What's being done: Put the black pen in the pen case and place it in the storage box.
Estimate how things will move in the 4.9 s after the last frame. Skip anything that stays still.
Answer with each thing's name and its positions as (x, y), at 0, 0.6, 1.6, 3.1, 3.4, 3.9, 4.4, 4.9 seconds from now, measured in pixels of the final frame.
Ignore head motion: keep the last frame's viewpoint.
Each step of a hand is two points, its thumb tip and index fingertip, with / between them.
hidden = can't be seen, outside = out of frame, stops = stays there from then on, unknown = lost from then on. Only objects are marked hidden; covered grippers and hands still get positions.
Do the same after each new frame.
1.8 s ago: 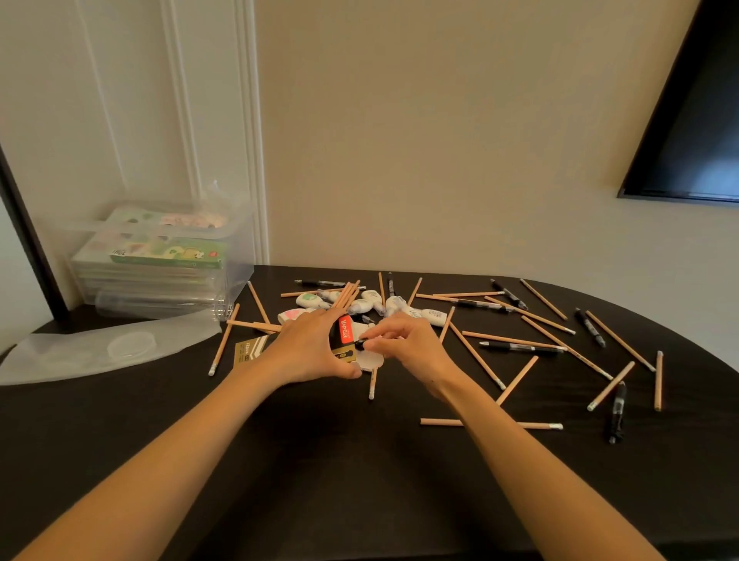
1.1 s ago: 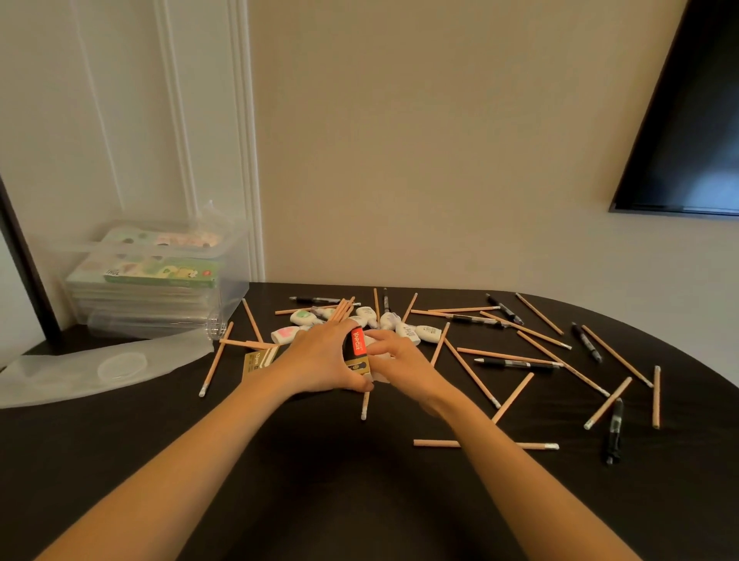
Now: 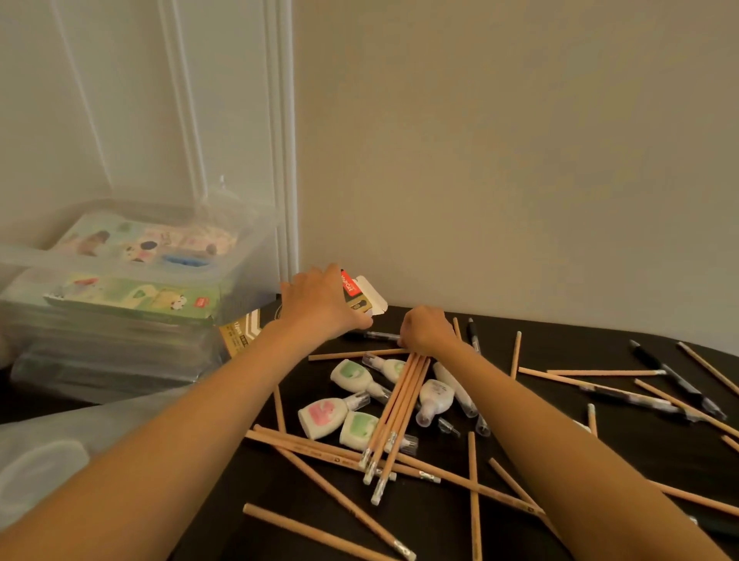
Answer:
black and gold pen box: (296, 315) (303, 334) (329, 544) (548, 516) (556, 495) (541, 403) (514, 383) (486, 405)
black pen: (383, 337) (423, 296) hidden hidden hidden hidden hidden hidden
left hand: (372, 316)/(340, 273) (389, 344)/(362, 280) outside/(453, 422) outside/(650, 438) outside/(649, 421) (649, 443)/(611, 347) (607, 421)/(579, 335) (599, 446)/(559, 343)
right hand: (399, 337)/(403, 334) (456, 294)/(446, 292) (541, 555)/(517, 547) outside outside (701, 426)/(683, 399) (669, 413)/(665, 411) (736, 407)/(718, 406)

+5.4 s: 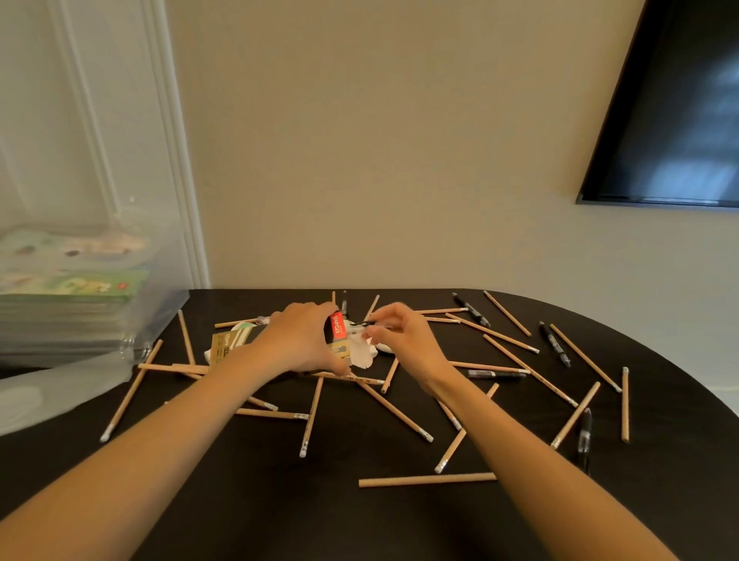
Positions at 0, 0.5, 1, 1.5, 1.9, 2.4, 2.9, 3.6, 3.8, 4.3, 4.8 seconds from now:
black and gold pen box: (281, 346) (254, 346) (258, 325) (252, 288) (251, 296) (220, 317) (218, 337) (211, 351) (211, 353) (207, 355) (194, 331)
black pen: (344, 304) (344, 304) (344, 304) (344, 304) (344, 296) (311, 283) (294, 291) hidden hidden hidden hidden
left hand: (354, 366)/(340, 301) (329, 369)/(319, 298) (323, 341)/(317, 291) (306, 291)/(287, 255) (306, 300)/(289, 262) (287, 326)/(268, 275) (285, 349)/(283, 278) (280, 368)/(286, 294) (279, 367)/(288, 299) (272, 373)/(286, 307) (266, 345)/(255, 291)
right hand: (364, 328)/(363, 315) (319, 336)/(314, 327) (308, 310)/(297, 312) (342, 306)/(356, 311) (354, 292)/(357, 295) (345, 269)/(342, 268) (287, 290)/(290, 285) (272, 317)/(267, 315) (280, 330)/(274, 318) (267, 342)/(276, 324) (332, 314)/(326, 316)

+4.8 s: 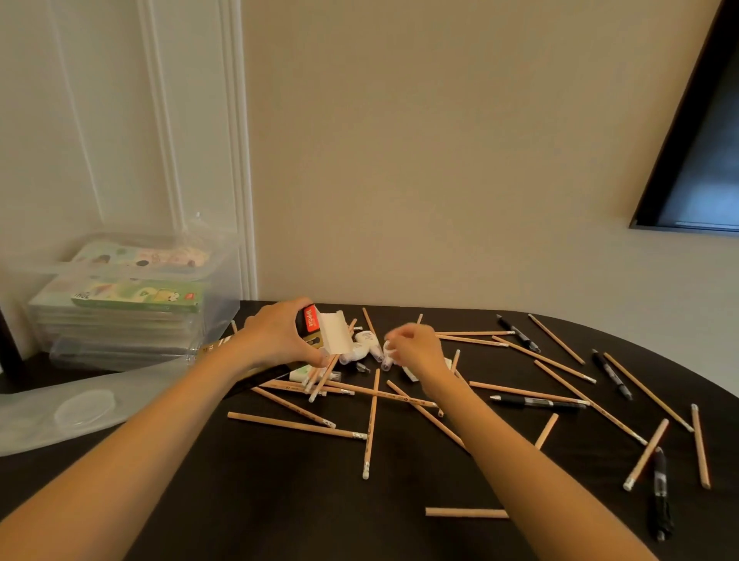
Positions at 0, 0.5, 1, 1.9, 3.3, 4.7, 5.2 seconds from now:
black and gold pen box: (263, 345) (265, 340) (277, 351) (304, 380) (273, 345) (299, 328) (416, 329)
black pen: (360, 368) (362, 365) (384, 348) (388, 333) hidden hidden hidden
left hand: (332, 362)/(318, 307) (328, 346)/(309, 301) (342, 362)/(321, 310) (362, 395)/(362, 324) (335, 360)/(324, 312) (355, 329)/(335, 288) (466, 345)/(456, 302)
right hand: (389, 334)/(382, 335) (359, 360)/(367, 364) (422, 327)/(419, 327) (421, 313)/(422, 315) (390, 321)/(382, 319) (389, 339)/(380, 330) (534, 342)/(534, 338)

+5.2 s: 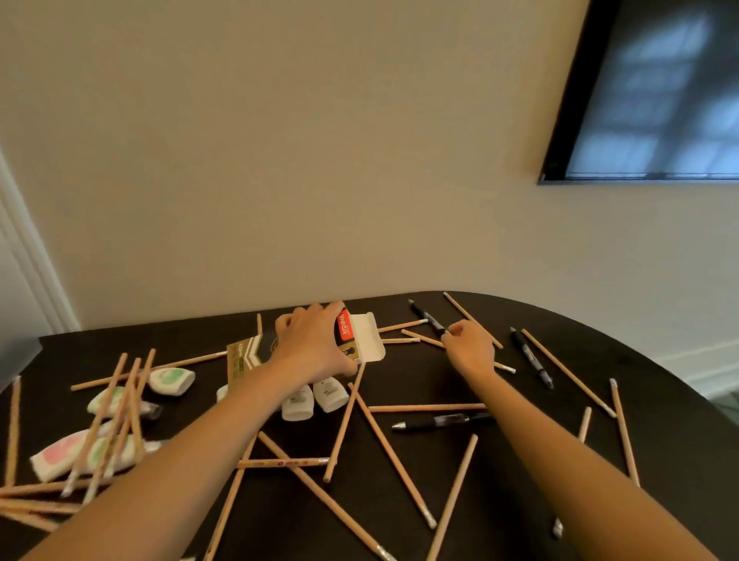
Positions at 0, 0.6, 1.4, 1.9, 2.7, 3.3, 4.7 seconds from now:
black and gold pen box: (291, 349) (308, 339) (58, 481) outside outside (129, 516) (288, 505)
black pen: (430, 318) (445, 309) (228, 384) (120, 432) hidden hidden hidden
black pen: (592, 515) (592, 515) (592, 515) (592, 515) (592, 515) (592, 515) (562, 419)
left hand: (359, 360)/(345, 302) (372, 351)/(361, 291) (189, 478)/(188, 338) (119, 500)/(105, 358) (130, 542)/(133, 419) (261, 511)/(235, 385) (417, 527)/(369, 379)
right hand: (447, 333)/(448, 327) (459, 309)/(461, 311) (264, 337)/(260, 345) (126, 359)/(159, 389) (77, 497)/(67, 508) (232, 495)/(219, 491) (583, 473)/(595, 479)

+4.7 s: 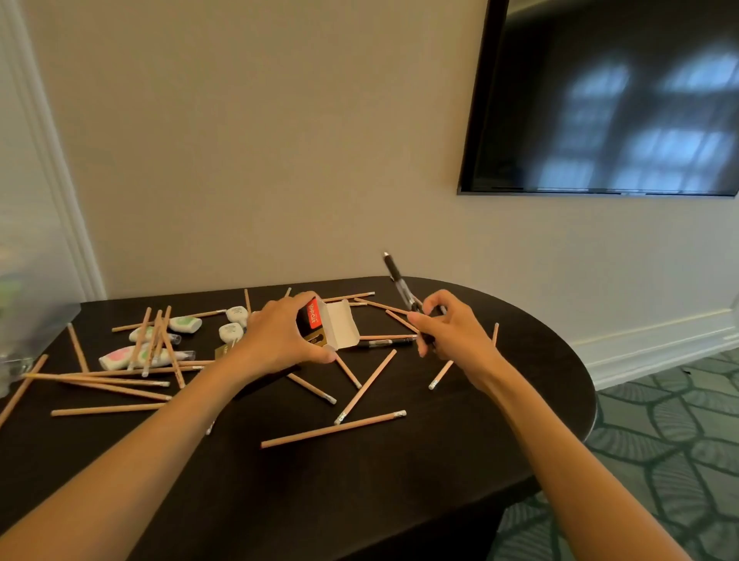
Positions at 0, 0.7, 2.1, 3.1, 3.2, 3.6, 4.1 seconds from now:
black and gold pen box: (271, 344) (181, 343) (235, 324) (137, 346) (129, 350) (151, 341) (251, 312)
black pen: (403, 289) (244, 315) hidden hidden hidden hidden hidden
black pen: (385, 342) (385, 342) (338, 304) (198, 320) (201, 305) hidden hidden
left hand: (338, 351)/(316, 288) (258, 354)/(244, 291) (298, 326)/(280, 277) (219, 353)/(206, 288) (212, 354)/(198, 290) (230, 343)/(217, 291) (318, 321)/(303, 277)
right hand: (410, 311)/(416, 314) (239, 322)/(233, 329) (340, 309)/(337, 296) (211, 321)/(206, 315) (222, 305)/(214, 291) (205, 309)/(200, 310) (334, 287)/(321, 284)

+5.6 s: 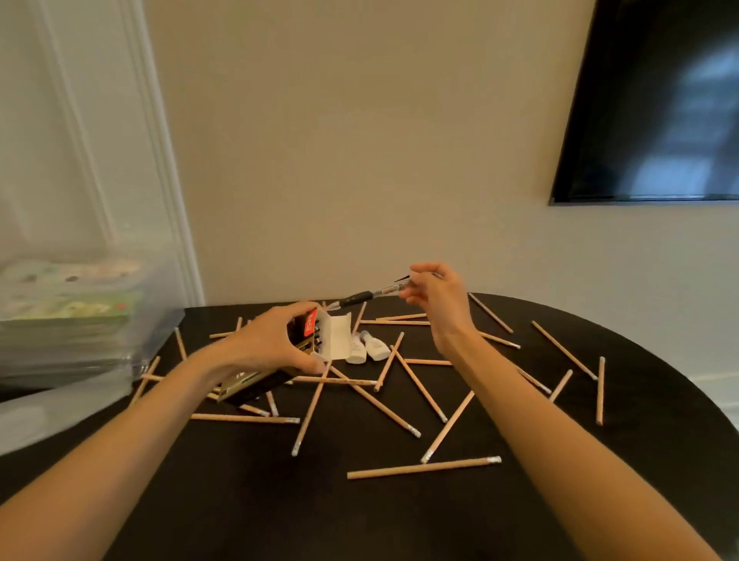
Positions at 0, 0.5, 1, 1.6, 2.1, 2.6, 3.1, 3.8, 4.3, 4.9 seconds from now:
black and gold pen box: (266, 357) (172, 408) (192, 419) (184, 417) (207, 412) (222, 406) (217, 411) (219, 412) (218, 336) (155, 210)
black pen: (372, 294) (236, 318) (214, 335) hidden hidden hidden hidden hidden hidden hidden
left hand: (330, 367)/(326, 303) (206, 423)/(245, 340) (232, 400)/(240, 332) (244, 391)/(215, 328) (198, 367)/(169, 342) (218, 366)/(179, 331) (220, 370)/(200, 355) (218, 371)/(207, 348) (198, 309)/(201, 315) (100, 203)/(116, 202)
right hand: (415, 273)/(411, 266) (258, 298)/(256, 287) (208, 334)/(214, 325) (191, 348)/(193, 351) (235, 344)/(220, 360) (250, 330)/(235, 347) (253, 324)/(233, 329) (229, 351)/(220, 330) (254, 280)/(257, 285) (186, 203)/(200, 195)

